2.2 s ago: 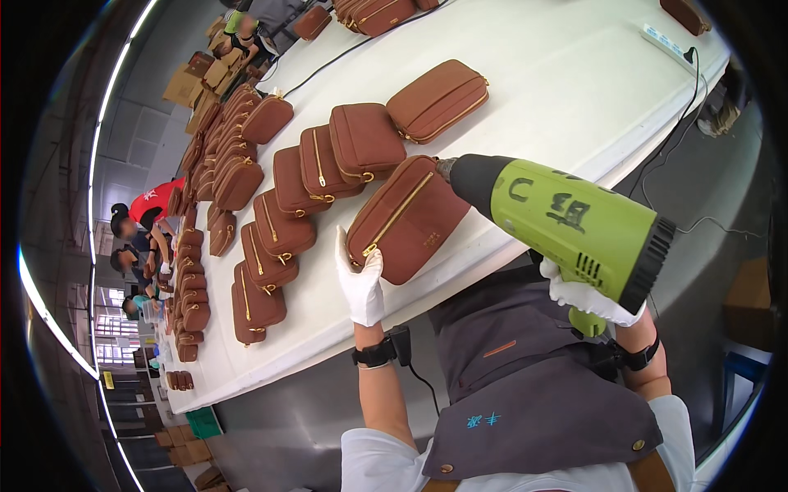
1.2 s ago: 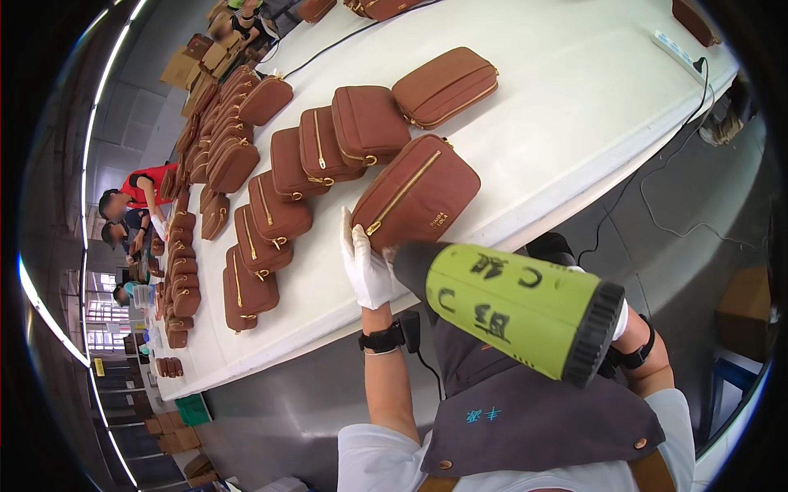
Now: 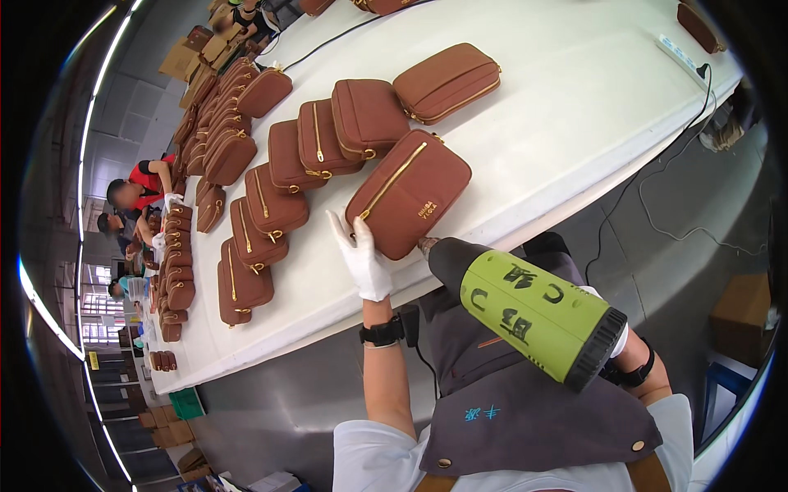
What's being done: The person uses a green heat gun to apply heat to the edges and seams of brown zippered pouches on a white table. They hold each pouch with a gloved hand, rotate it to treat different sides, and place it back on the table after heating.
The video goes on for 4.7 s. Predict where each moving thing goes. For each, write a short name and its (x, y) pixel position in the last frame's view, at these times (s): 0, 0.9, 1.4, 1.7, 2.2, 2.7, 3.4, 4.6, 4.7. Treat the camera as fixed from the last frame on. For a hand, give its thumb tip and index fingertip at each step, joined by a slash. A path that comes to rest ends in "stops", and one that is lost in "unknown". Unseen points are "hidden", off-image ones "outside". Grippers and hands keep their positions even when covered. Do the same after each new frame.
green heat gun: (527, 307) (563, 285) (582, 268) (609, 233) (629, 226) (605, 208) (609, 214) (586, 224) (589, 221)
brown zippered pouch: (409, 193) (426, 189) (424, 186) (426, 183) (431, 183) (436, 185) (441, 196) (415, 195) (417, 196)
left hand: (366, 224)/(340, 207) (399, 228)/(364, 202) (428, 241)/(375, 197) (411, 220)/(377, 184) (487, 233)/(498, 222) (430, 192)/(367, 166) (425, 216)/(354, 186) (407, 241)/(342, 198) (409, 242)/(344, 199)
right hand: (556, 357)/(539, 319) (596, 284)/(571, 269) (614, 282)/(584, 280) (610, 288)/(599, 260) (608, 287)/(609, 252) (601, 280)/(599, 231) (599, 295)/(602, 239) (584, 296)/(584, 247) (584, 294)/(584, 245)

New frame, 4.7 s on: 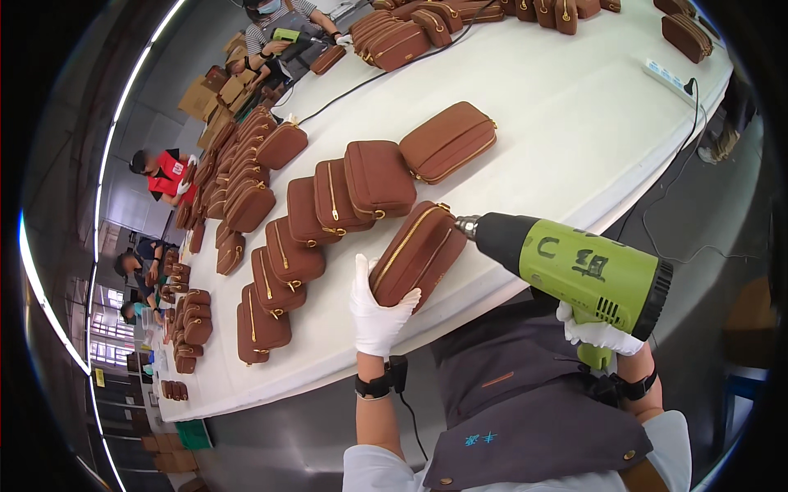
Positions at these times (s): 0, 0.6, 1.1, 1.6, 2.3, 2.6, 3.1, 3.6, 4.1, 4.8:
green heat gun: (576, 266) (549, 313) (588, 245) (634, 236) (633, 252) (616, 222) (622, 218) (614, 204) (624, 220) (596, 268)
brown zippered pouch: (419, 256) (388, 277) (347, 286) stops
brown zippered pouch: (447, 141) (447, 141) (447, 141) (490, 148) (518, 181) (520, 180) (529, 172) (532, 170) (527, 178) (466, 211)
left hand: (417, 294)/(357, 255) (385, 300)/(329, 284) (416, 170)/(387, 150) (484, 161)/(457, 177) (467, 181)/(469, 174) (478, 181)/(467, 176) (476, 162)/(485, 177) (493, 160)/(492, 166) (524, 199)/(488, 165) (435, 219)/(420, 199)
right hand: (574, 332)/(573, 288) (586, 317)/(558, 296) (583, 305)/(578, 272) (624, 291)/(621, 270) (619, 312)/(619, 277) (609, 297)/(609, 252) (613, 293)/(613, 246) (611, 285)/(609, 237) (616, 299)/(617, 250) (588, 341)/(587, 300)

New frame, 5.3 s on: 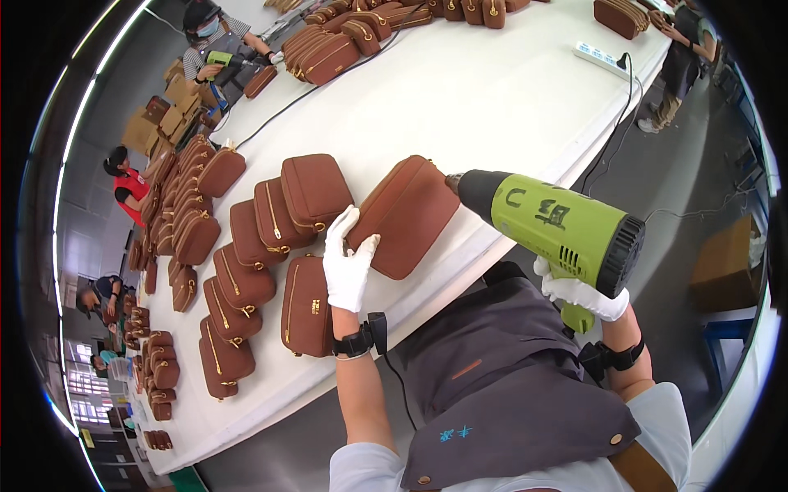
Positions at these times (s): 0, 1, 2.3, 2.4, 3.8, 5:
green heat gun: (549, 221) (556, 252) (542, 256) (540, 257) (517, 319) (554, 287)
brown zippered pouch: (405, 216) (410, 224) (397, 223) (395, 224) (394, 233) (390, 230)
left hand: (376, 240)/(355, 212) (426, 169)/(413, 162) (401, 160)/(393, 156) (396, 157)/(389, 154) (404, 203)/(383, 179) (377, 240)/(341, 213)
right hand: (551, 289)/(545, 253) (569, 314)/(556, 294) (549, 322)/(542, 303) (547, 325)/(540, 305) (566, 320)/(532, 316) (584, 300)/(554, 291)

